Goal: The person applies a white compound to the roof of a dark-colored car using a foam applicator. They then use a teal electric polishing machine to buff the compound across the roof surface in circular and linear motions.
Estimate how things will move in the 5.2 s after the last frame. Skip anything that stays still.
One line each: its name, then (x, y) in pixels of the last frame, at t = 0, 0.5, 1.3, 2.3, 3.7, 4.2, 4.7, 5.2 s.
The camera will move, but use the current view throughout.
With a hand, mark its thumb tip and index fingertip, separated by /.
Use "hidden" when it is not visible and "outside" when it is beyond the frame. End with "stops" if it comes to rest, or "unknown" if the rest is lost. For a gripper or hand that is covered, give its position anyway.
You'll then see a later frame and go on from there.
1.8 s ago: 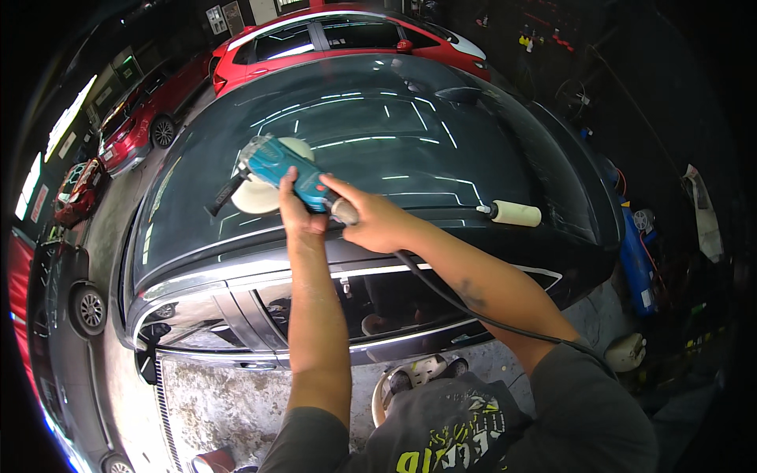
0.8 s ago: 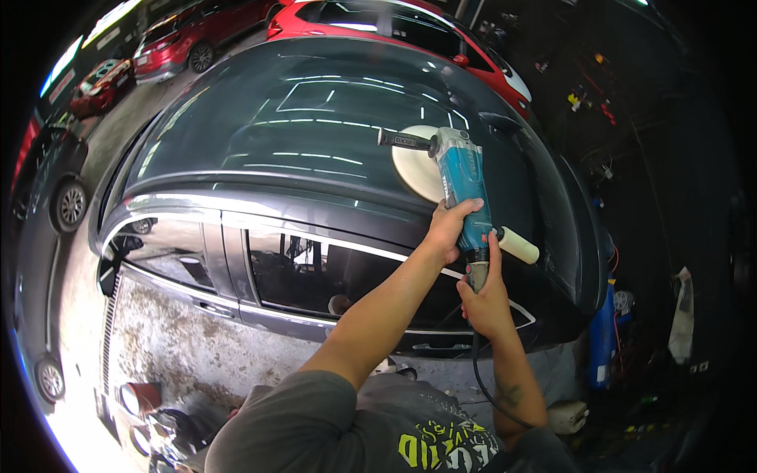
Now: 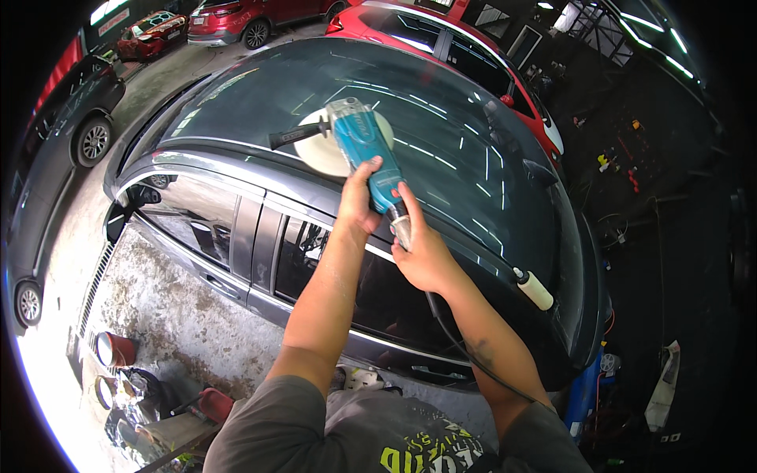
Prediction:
teal electric polisher with white pad: (358, 142) (341, 134) (505, 214) (375, 152) (481, 206) (481, 201) (366, 136) (423, 164)
left hand: (375, 157)/(383, 159) (361, 151)/(372, 154) (521, 247)/(507, 237) (401, 180)/(397, 174) (501, 247)/(487, 232) (500, 238)/(487, 225) (376, 151)/(385, 155) (424, 178)/(435, 185)
right hand: (397, 246)/(406, 183) (390, 235)/(393, 174) (498, 321)/(528, 275) (428, 262)/(433, 203) (490, 322)/(514, 275) (492, 314)/(516, 266) (389, 232)/(406, 176) (431, 272)/(448, 215)

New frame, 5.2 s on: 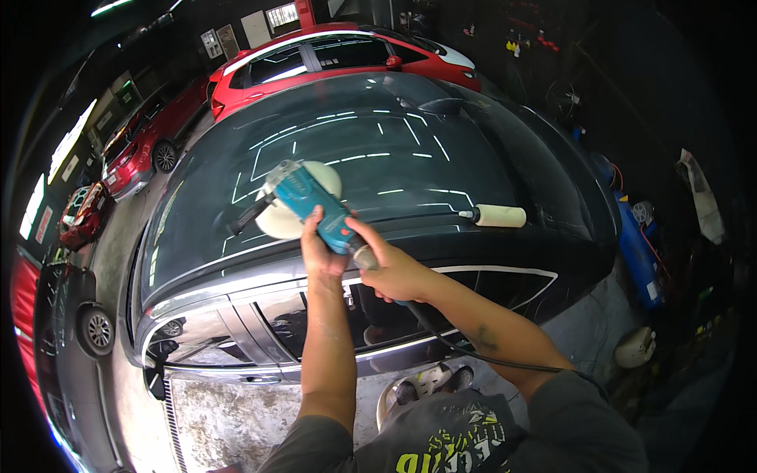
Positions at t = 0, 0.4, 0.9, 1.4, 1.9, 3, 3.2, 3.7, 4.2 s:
teal electric polisher with white pad: (304, 199) (402, 174) (322, 192) (250, 217) (348, 191) (252, 215) (242, 215) (376, 151) (365, 137)
left hand: (316, 206)/(335, 201) (415, 189)/(421, 191) (330, 203)/(345, 204) (247, 227)/(275, 220) (365, 201)/(377, 198) (282, 209)/(283, 204) (267, 208)/(271, 203) (242, 261)/(240, 264) (244, 264)/(234, 259)
right hand: (366, 279)/(352, 222) (421, 274)/(439, 218) (348, 291)/(356, 231) (293, 298)/(280, 238) (388, 286)/(395, 225) (335, 249)/(309, 201) (323, 244)/(292, 201) (442, 199)/(436, 150) (425, 180)/(426, 135)

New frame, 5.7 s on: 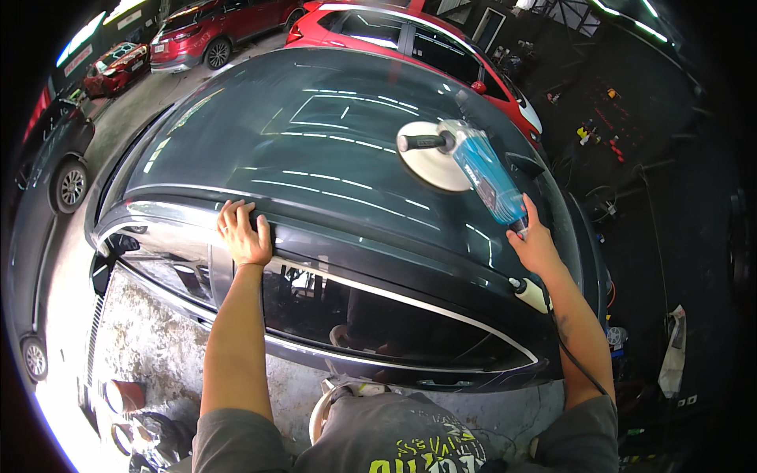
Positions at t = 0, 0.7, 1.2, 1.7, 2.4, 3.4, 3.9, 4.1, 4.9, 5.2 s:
teal electric polisher with white pad: (473, 161) (435, 120) (357, 107) (492, 155) (451, 102) (471, 103) (494, 119) (473, 108) (420, 101) (482, 124)
right hand: (512, 233)/(528, 192) (468, 173)/(483, 141) (409, 162)/(416, 121) (518, 220)/(534, 188) (478, 147)/(486, 116) (490, 143)/(500, 121) (507, 158)/(522, 135) (492, 147)/(502, 125) (452, 159)/(462, 118) (480, 171)/(486, 159)

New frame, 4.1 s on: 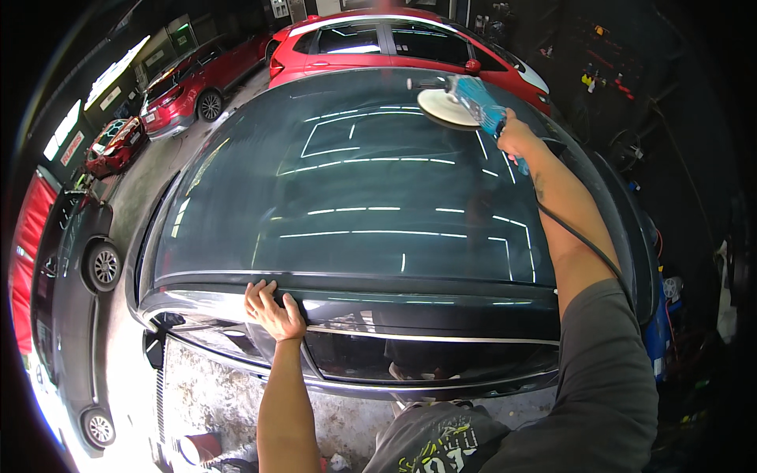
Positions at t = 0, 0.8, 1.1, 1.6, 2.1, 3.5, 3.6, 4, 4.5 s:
teal electric polisher with white pad: (473, 102) (412, 118) (488, 122) (449, 111) (336, 130) (464, 149) (459, 148) (399, 135) (360, 127)
right hand: (506, 141)/(510, 111) (467, 172)/(464, 122) (501, 178)/(504, 160) (433, 153)/(442, 153) (328, 191)/(342, 163) (470, 215)/(490, 173) (464, 212)/(484, 171) (409, 190)/(421, 157) (366, 174)/(380, 144)

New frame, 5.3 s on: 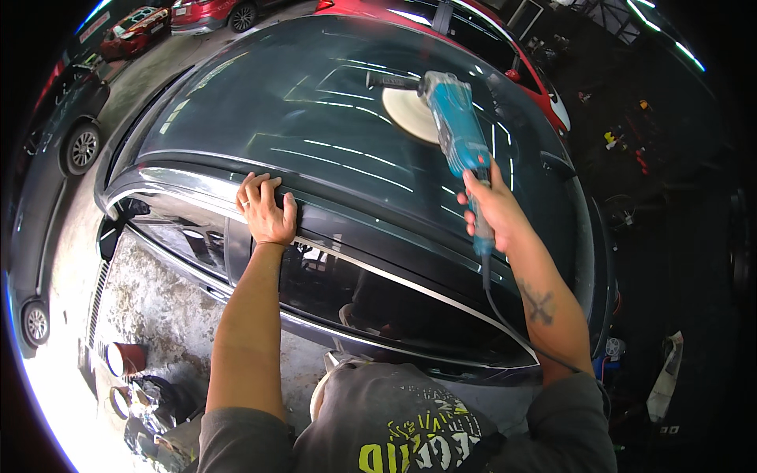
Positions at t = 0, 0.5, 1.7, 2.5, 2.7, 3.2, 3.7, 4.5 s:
teal electric polisher with white pad: (453, 118) (530, 196) (469, 156) (479, 150) (423, 113) (439, 100) (550, 186) (507, 120)
right hand: (462, 172)/(475, 154) (520, 261)/(540, 236) (473, 248)/(503, 204) (477, 220)/(499, 191) (426, 181)/(448, 150) (423, 153)/(447, 131) (532, 240)/(547, 221) (519, 174)/(541, 142)

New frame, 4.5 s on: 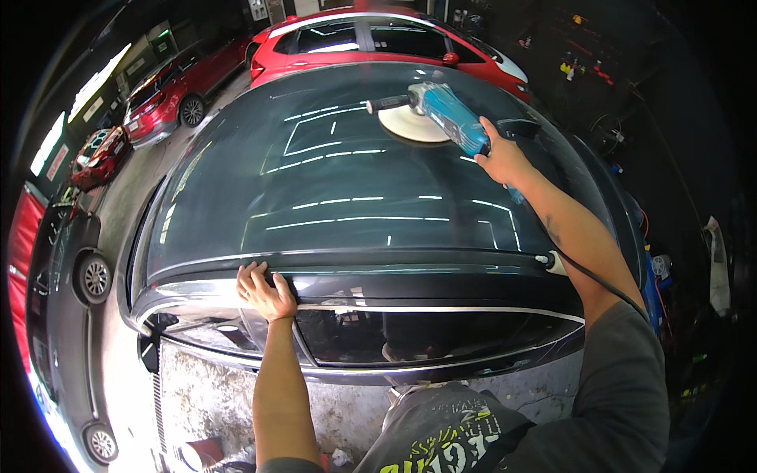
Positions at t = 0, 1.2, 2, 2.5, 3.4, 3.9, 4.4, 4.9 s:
teal electric polisher with white pad: (444, 114) (463, 97) (330, 94) (426, 104) (366, 122) (485, 138) (356, 149) (504, 162)
right hand: (479, 159)/(486, 116) (488, 130)/(497, 99) (371, 114)/(365, 83) (472, 140)/(469, 103) (424, 154)/(414, 110) (532, 188)/(534, 144) (422, 187)/(409, 140) (541, 227)/(551, 180)

